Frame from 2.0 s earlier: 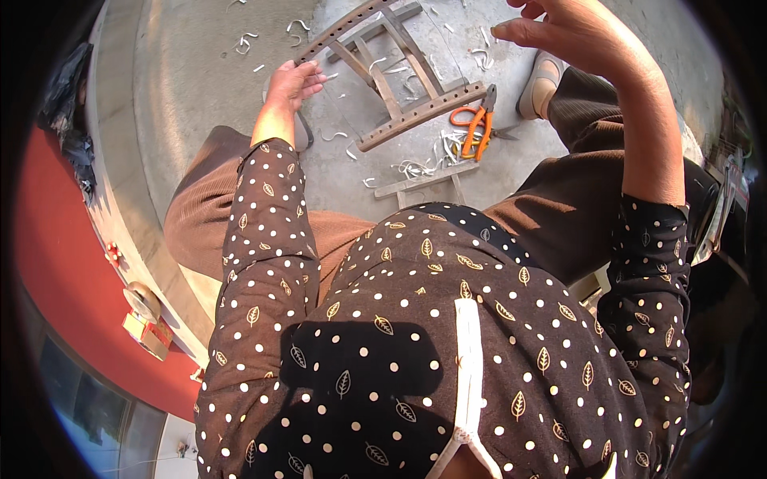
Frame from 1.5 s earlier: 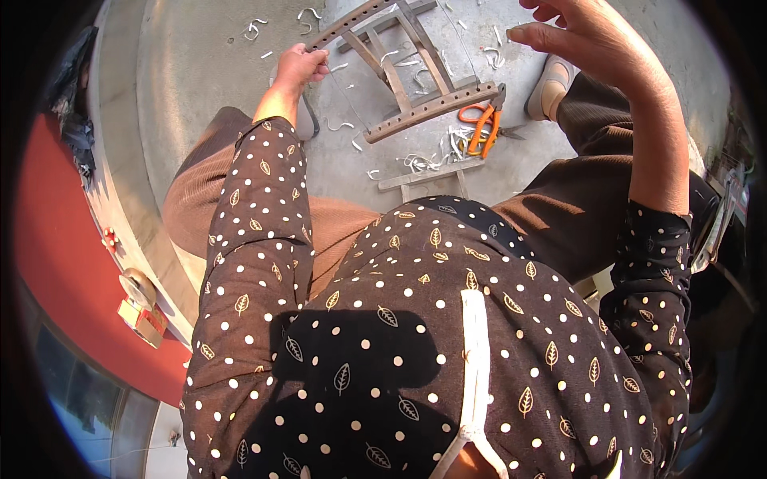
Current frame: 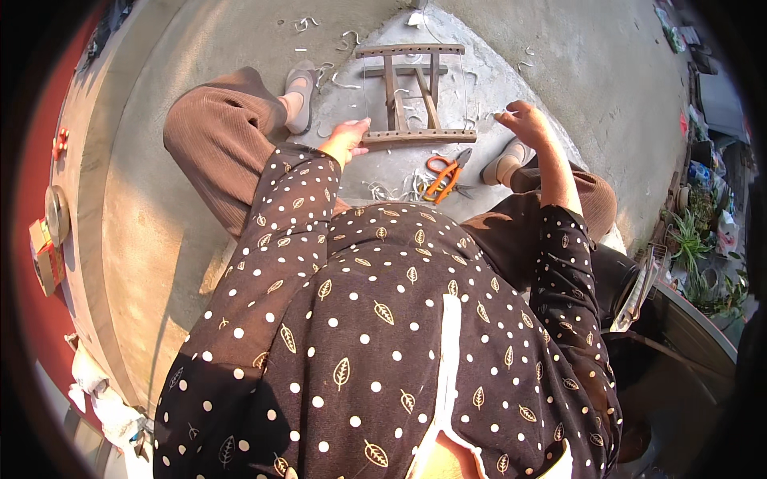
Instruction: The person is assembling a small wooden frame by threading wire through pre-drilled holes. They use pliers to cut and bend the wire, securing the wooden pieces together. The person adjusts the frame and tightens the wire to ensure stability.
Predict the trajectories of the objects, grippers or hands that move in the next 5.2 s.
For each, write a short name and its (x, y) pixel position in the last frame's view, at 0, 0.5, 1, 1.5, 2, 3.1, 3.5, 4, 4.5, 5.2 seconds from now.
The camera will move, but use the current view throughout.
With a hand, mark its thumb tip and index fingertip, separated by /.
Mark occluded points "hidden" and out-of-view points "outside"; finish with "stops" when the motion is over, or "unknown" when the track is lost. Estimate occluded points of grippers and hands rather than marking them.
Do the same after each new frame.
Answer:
wooden folding stool frame: (411, 96) (406, 92) (409, 94) (405, 98) (427, 98) (458, 98) (470, 109) (456, 109) (449, 114) (451, 118)
long thin metal wire: (465, 98) (465, 98) (465, 98) (465, 98) (465, 98) (444, 75) (450, 74) (447, 82) stops
left hand: (369, 120)/(367, 124) (377, 119)/(377, 129) (381, 124)/(378, 125) (363, 120)/(360, 119) (376, 98)/(373, 82) (411, 122)/(418, 108) (420, 121)/(430, 107) (424, 132)/(431, 118) (426, 138)/(446, 112) (426, 136)/(446, 110)
right hand: (495, 117)/(508, 108) (456, 143)/(471, 137) (463, 142)/(475, 131) (453, 156)/(453, 143) (448, 158)/(445, 153) (429, 128)/(423, 123) (433, 120)/(426, 124) (433, 133)/(431, 140) (432, 147)/(432, 156) (428, 144)/(434, 151)

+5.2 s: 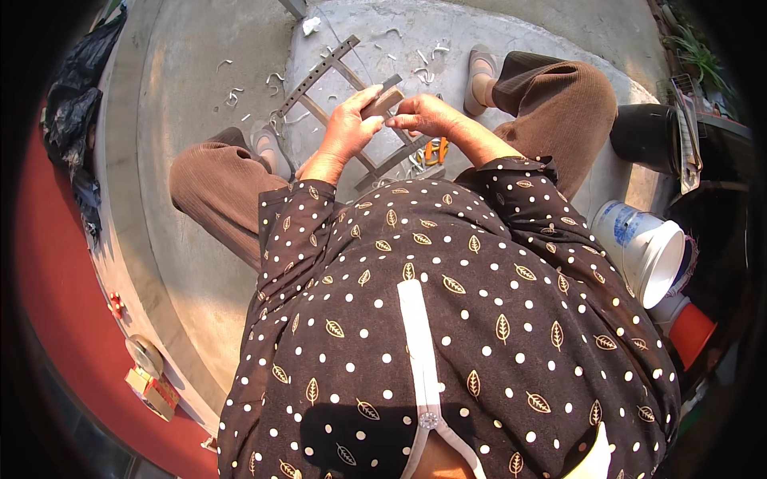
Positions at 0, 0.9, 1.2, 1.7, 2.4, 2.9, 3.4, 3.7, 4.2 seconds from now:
wooden folding stool frame: (351, 110) (351, 111) (351, 109) (353, 111) (349, 113) (354, 113) (354, 89) (344, 81) (369, 169)
left hand: (378, 122)/(379, 87) (377, 124)/(379, 86) (374, 124)/(382, 89) (371, 125)/(382, 96) (368, 129)/(376, 97) (356, 124)/(345, 75) (314, 62)/outside (283, 29)/outside (300, 116)/(303, 37)
right hand: (388, 126)/(401, 126) (389, 136)/(402, 140) (386, 134)/(403, 141) (386, 132)/(403, 131) (381, 122)/(389, 111) (375, 110)/(366, 72) (342, 55)/(321, 1) (321, 42)/outside (331, 109)/(326, 34)

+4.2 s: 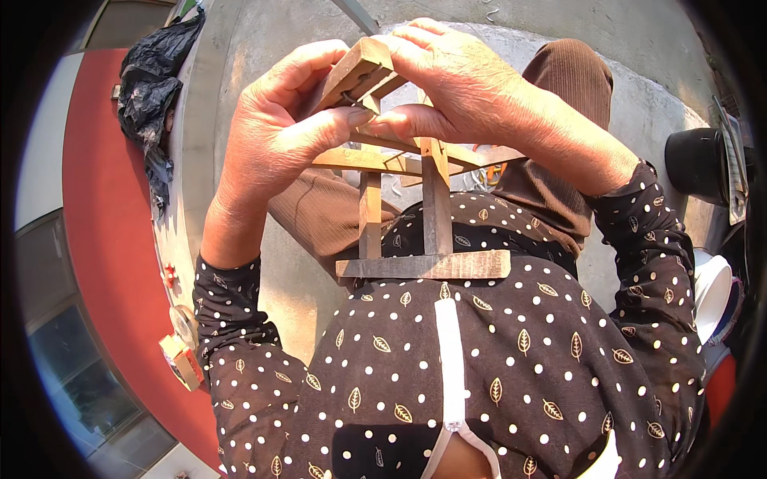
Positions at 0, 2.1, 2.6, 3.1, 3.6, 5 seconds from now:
wooden folding stool frame: (405, 162) (416, 133) (420, 133) (423, 132) (431, 135) (416, 132)
left hand: (348, 112)/(351, 52) (386, 90)/(353, 51) (388, 74)/(350, 48) (383, 86)/(345, 50) (373, 84)/(316, 55) (358, 92)/(325, 62)
right hand: (378, 111)/(373, 50) (402, 75)/(415, 60) (398, 62)/(412, 54) (413, 69)/(416, 56) (399, 62)/(398, 60) (398, 55)/(404, 31)

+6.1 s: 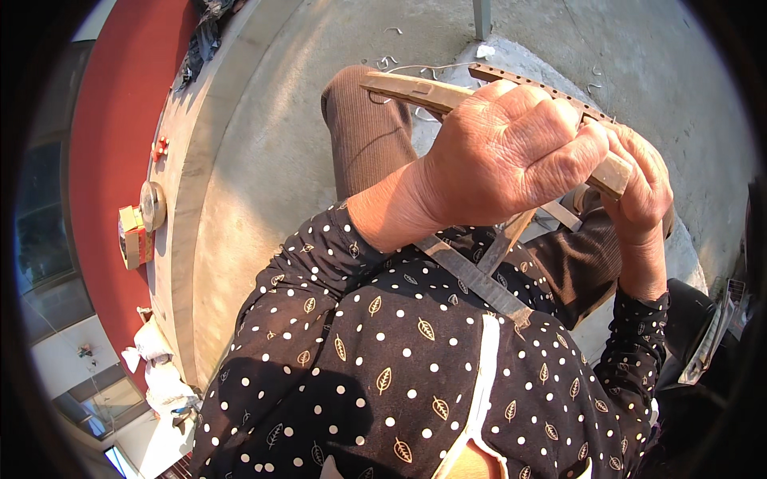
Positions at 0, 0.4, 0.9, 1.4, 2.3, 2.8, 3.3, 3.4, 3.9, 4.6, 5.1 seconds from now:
wooden folding stool frame: (503, 186) (511, 179) (541, 138) (514, 129) (453, 142) (530, 183) (552, 219) (553, 220) (553, 215) (551, 212) (547, 212)
long thin metal wire: hidden hidden (614, 66) (600, 32) (633, 2) (678, 66) (688, 122) (686, 122) (662, 109) (653, 106) (634, 97)
left hand: (566, 166)/(596, 136) (544, 147)/(565, 105) (494, 81)/(459, 21) (415, 22)/outside outside outside (485, 48)/outside (490, 53)/outside (508, 43)/outside (502, 47)/outside (523, 81)/(502, 47)
right hand: (587, 154)/(597, 130) (560, 134)/(570, 105) (588, 148)/(597, 133) (657, 172)/(634, 143) (645, 159)/(614, 142) (614, 141)/(587, 134) (672, 192)/(620, 95) (671, 199)/(619, 103) (664, 200)/(621, 126) (659, 178)/(624, 133) (665, 191)/(627, 126)

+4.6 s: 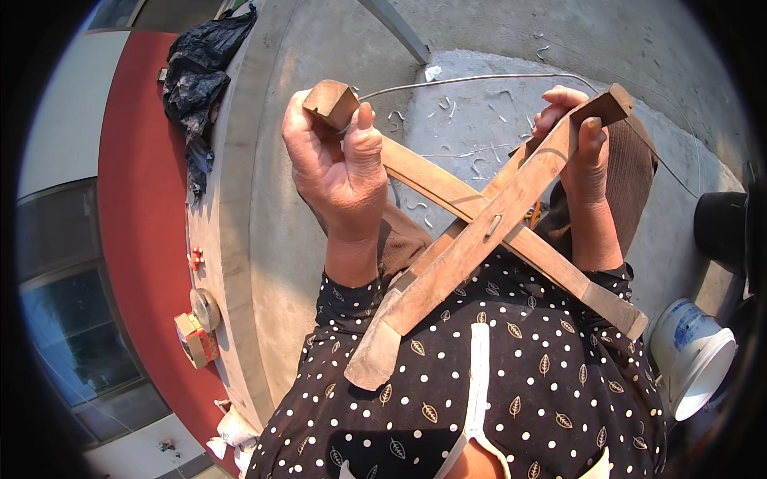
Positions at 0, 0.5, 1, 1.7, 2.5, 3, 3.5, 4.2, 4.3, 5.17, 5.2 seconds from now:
wooden folding stool frame: (482, 218) (489, 217) (425, 133) (455, 157) (460, 170) stops
long thin metal wire: (491, 77) (489, 74) (459, 14) (503, 146) (499, 159) (494, 149) (495, 146) (495, 137) (495, 138) stops
left hand: (366, 115)/(316, 88) (396, 130)/(381, 104) (380, 53)/(372, 37) (470, 191)/(474, 182) (478, 223)/(484, 209) (492, 215)/(488, 203) (481, 137)/(473, 115) (490, 140)/(490, 120) stops
right hand: (594, 119)/(548, 96) (609, 128)/(552, 85) (575, 80)/(563, 82) (509, 134)/(515, 141) (497, 169)/(497, 177) (495, 169)/(494, 176) (507, 115)/(513, 128) (487, 116)/(488, 120) (486, 117)/(487, 122) (495, 123)/(492, 120) (496, 125)/(493, 121)

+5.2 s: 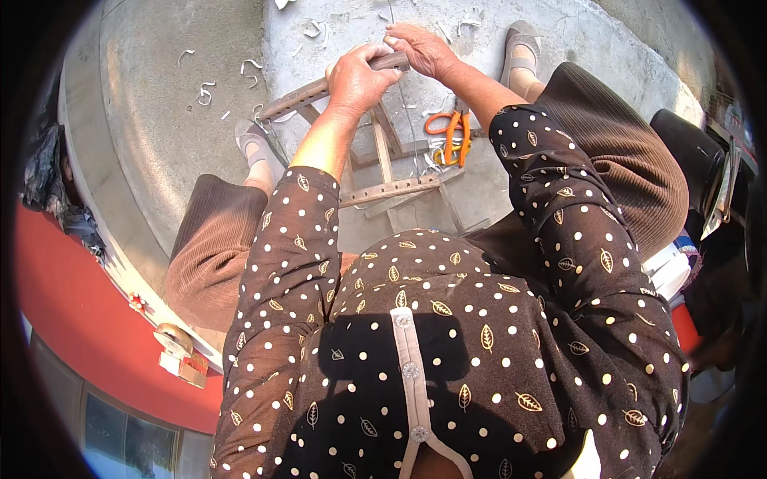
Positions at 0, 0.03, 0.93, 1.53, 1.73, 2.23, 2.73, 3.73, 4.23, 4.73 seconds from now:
long thin metal wire: (400, 78) (400, 78) (403, 94) (401, 92) (404, 96) (402, 97) (413, 97) (424, 84) (412, 94) (409, 98)
left hand: (396, 76)/(386, 54) (396, 76)/(386, 54) (391, 74)/(381, 53) (405, 52)/(383, 41) (412, 46)/(386, 53) (405, 38)/(387, 39) (209, 116)/(223, 111) (355, 84)/(346, 61) (337, 72)/(339, 63) (263, 119)/(244, 123)
right hand: (393, 44)/(387, 37) (394, 46)/(388, 39) (403, 95)/(403, 93) (407, 101)/(411, 101) (407, 107)/(412, 106) (404, 109)/(409, 108) (419, 110)/(433, 90) (419, 126)/(426, 120) (407, 139)/(418, 130) (400, 114)/(433, 101)

